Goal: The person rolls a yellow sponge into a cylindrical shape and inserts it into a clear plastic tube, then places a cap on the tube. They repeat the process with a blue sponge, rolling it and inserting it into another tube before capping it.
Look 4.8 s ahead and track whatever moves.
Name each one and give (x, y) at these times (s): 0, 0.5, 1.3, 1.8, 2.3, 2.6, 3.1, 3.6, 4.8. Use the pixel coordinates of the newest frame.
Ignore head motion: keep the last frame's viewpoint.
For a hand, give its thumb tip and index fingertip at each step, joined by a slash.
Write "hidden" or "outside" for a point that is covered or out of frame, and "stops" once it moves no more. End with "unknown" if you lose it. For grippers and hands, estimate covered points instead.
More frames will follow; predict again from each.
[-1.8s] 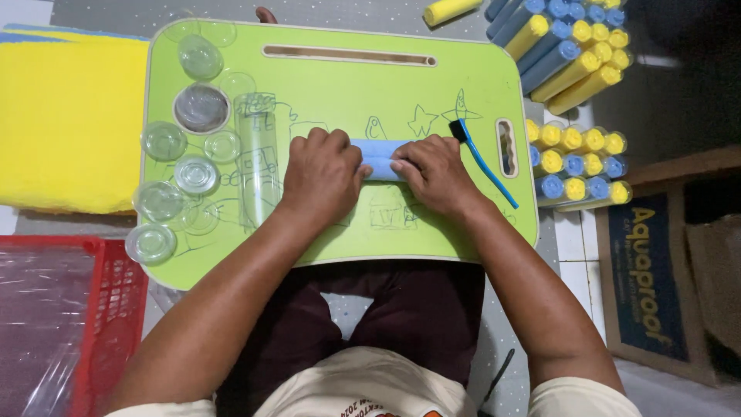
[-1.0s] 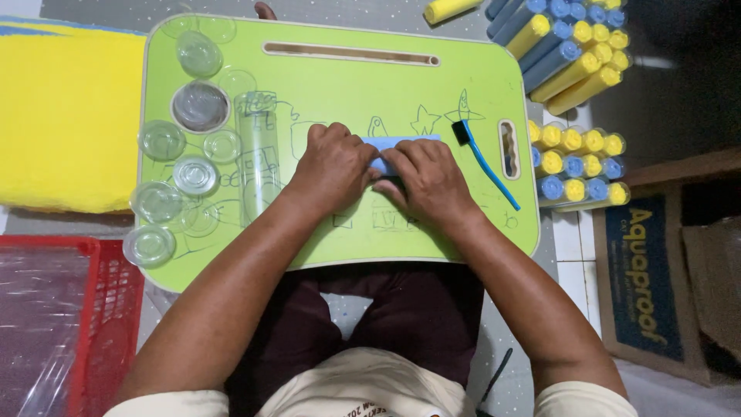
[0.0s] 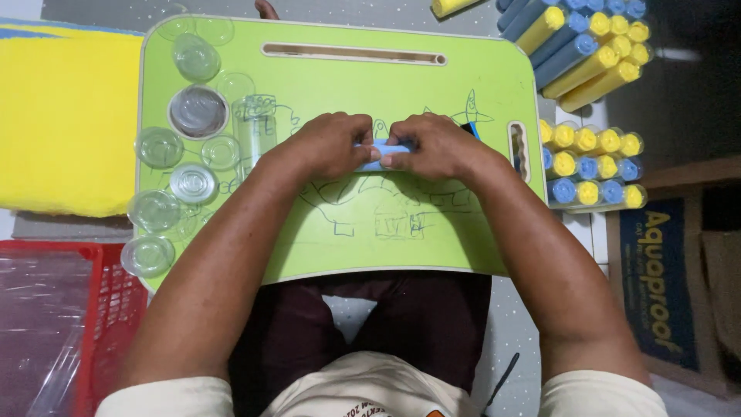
blue sponge cloth: (381, 156) (378, 181) (341, 266) (319, 266) (374, 242) (388, 235) (385, 237) (380, 234) (372, 231)
clear plastic tube: (256, 156) (256, 156) (256, 156) (268, 161) (280, 158) (300, 154) (291, 150) (277, 145) (267, 145)
left hand: (374, 152)/(366, 149) (381, 191)/(381, 170) (339, 262)/(329, 231) (295, 185)/(235, 140) (324, 167)/(300, 155) (338, 161)/(307, 152) (329, 157)/(300, 150) (319, 154)/(286, 147) (321, 151)/(305, 154)
right hand: (387, 163)/(393, 154) (388, 199)/(386, 170) (357, 272)/(346, 249) (314, 276)/(302, 256) (369, 250)/(366, 226) (388, 246)/(367, 235) (384, 248)/(362, 231) (378, 243)/(359, 223) (370, 235)/(357, 209)

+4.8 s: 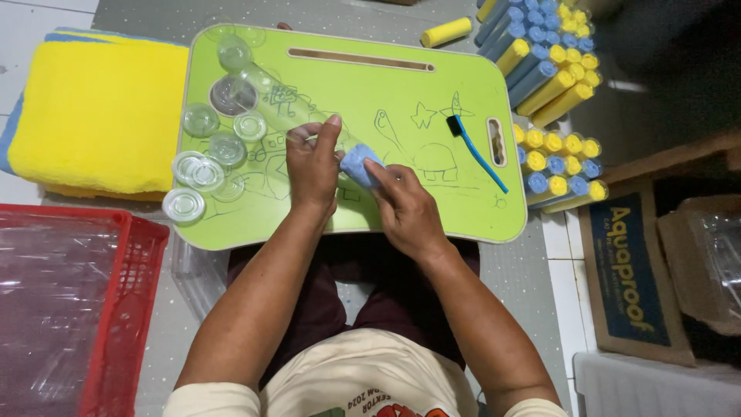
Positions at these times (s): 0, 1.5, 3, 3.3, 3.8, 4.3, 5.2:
blue sponge cloth: (379, 183) (363, 191) (360, 174) (356, 177) (356, 178) (351, 163) (352, 159)
clear plastic tube: (294, 114) (325, 138) (338, 146) (336, 149) (336, 153) (339, 147) (348, 155)
left hand: (339, 116)/(323, 126) (363, 157)/(346, 151) (378, 164)/(364, 160) (365, 152)/(352, 155) (358, 149)/(350, 157) (380, 158)/(359, 157) (381, 162)/(371, 165)
right hand: (377, 189)/(367, 162) (378, 203)/(391, 188) (389, 213)/(403, 199) (378, 220)/(403, 194) (375, 226)/(395, 206) (383, 213)/(407, 204) (391, 212)/(405, 201)

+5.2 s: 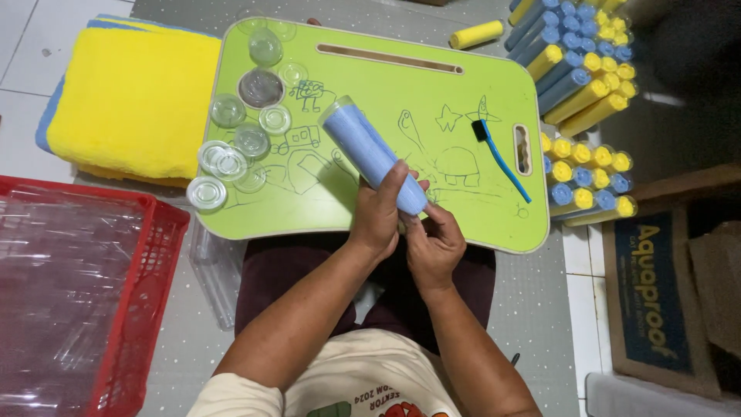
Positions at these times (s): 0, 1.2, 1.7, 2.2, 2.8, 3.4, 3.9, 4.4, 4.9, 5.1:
blue sponge cloth: (374, 159) (396, 148) (384, 130) (382, 132) stops
clear plastic tube: (370, 154) (394, 150) (382, 133) (380, 135) stops
clear round plastic cap: (274, 119) (274, 119) (274, 119) (286, 118) (302, 117) (306, 131) (314, 148) (314, 166) (412, 89) (389, 98)
clear round plastic cap: (274, 119) (274, 119) (274, 119) (286, 118) (301, 117) (306, 132) (310, 148) (294, 161) (312, 166) (302, 201)
left hand: (404, 163)/(393, 165) (357, 146)/(417, 186) (296, 136)/(276, 108) (294, 134)/(283, 123) (312, 114)/(306, 115) (312, 134)/(308, 132) (313, 139)/(305, 136) (292, 147)/(288, 148) (316, 146)/(316, 144) (313, 132)/(315, 122)
right hand: (409, 214)/(425, 203) (395, 160)/(425, 112) (379, 139)/(409, 81) (376, 140)/(406, 80) (374, 144)/(403, 82) (378, 143)/(407, 84) (295, 179)/(324, 120) (301, 184)/(324, 137) (402, 113)/(425, 59) (383, 121)/(394, 72)

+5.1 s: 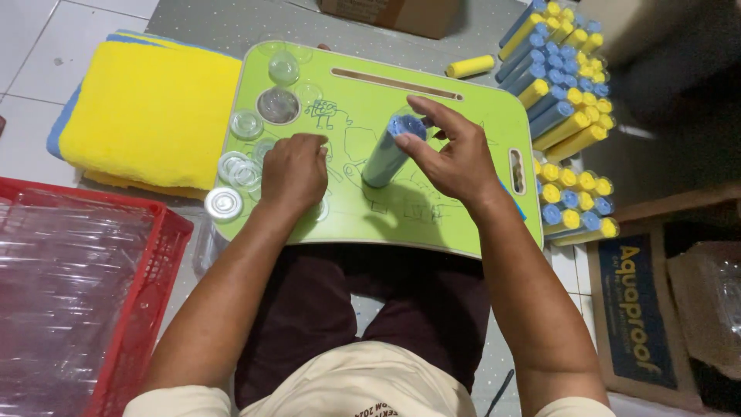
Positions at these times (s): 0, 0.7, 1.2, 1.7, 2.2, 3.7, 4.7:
blue sponge cloth: (394, 149) (400, 140) (402, 141) (403, 145) (480, 170) (555, 243) (591, 231)
clear plastic tube: (391, 152) (397, 145) (399, 147) (401, 149) (475, 174) (554, 244) (590, 232)
clear round plastic cap: (408, 120) (409, 128) (411, 130) (411, 134) (499, 165) (569, 241) (602, 228)
left hand: (327, 149)/(328, 139) (402, 157)/(389, 101) (406, 163)/(390, 100) (401, 161)/(396, 107) (465, 193)/(474, 139) (557, 286)/(557, 270) (572, 269)/(570, 256)
right hand: (399, 140)/(411, 97) (399, 147)/(399, 110) (395, 155)/(398, 113) (394, 152)/(401, 116) (471, 183)/(496, 149) (541, 241)/(579, 231) (579, 223)/(605, 216)

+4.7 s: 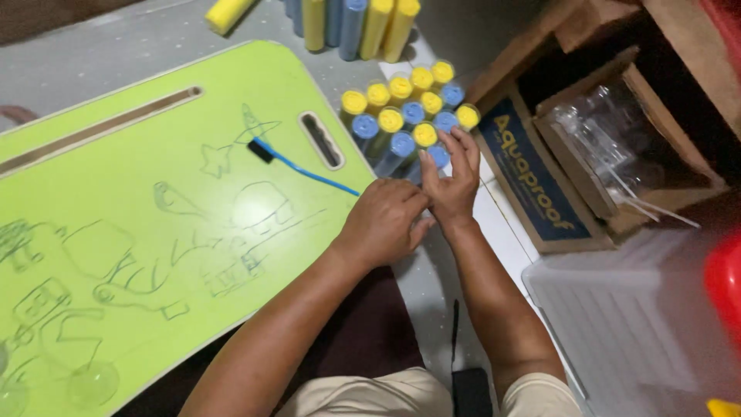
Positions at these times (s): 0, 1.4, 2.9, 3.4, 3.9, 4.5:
blue sponge cloth: (433, 161) hidden (405, 177) stops
clear plastic tube: (432, 163) hidden (405, 177) stops
clear round plastic cap: (438, 155) hidden (414, 170) stops
yellow sponge cloth: hidden outside outside outside (137, 215) (144, 232)
left hand: (428, 222)/(421, 207) outside/(2, 342) unknown
right hand: (419, 155)/(438, 135) outside unknown

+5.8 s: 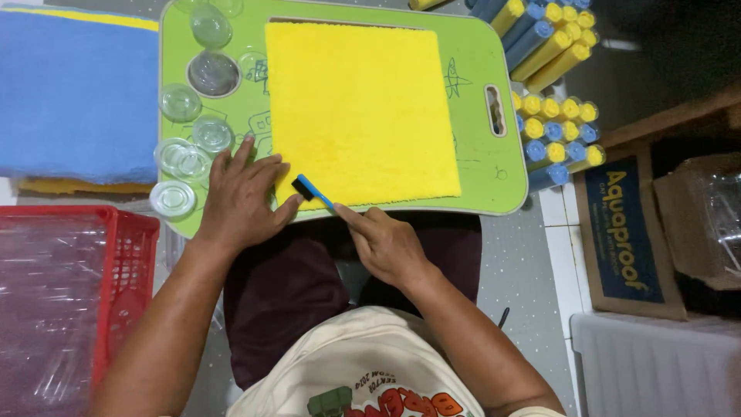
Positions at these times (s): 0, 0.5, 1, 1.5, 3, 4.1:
blue brush with black bristles: (332, 206) (455, 206) (345, 198) (424, 190) (488, 182) (501, 169)
left hand: (298, 199)/(287, 167) (300, 200)/(286, 169) (301, 200)/(282, 166) (302, 198)/(282, 168) (299, 198)/(284, 173) (310, 189)/(300, 169)
right hand: (357, 225)/(336, 201) (467, 234)/(458, 207) (372, 222)/(352, 200) (438, 217)/(426, 192) (496, 207)/(490, 183) (503, 195)/(503, 169)

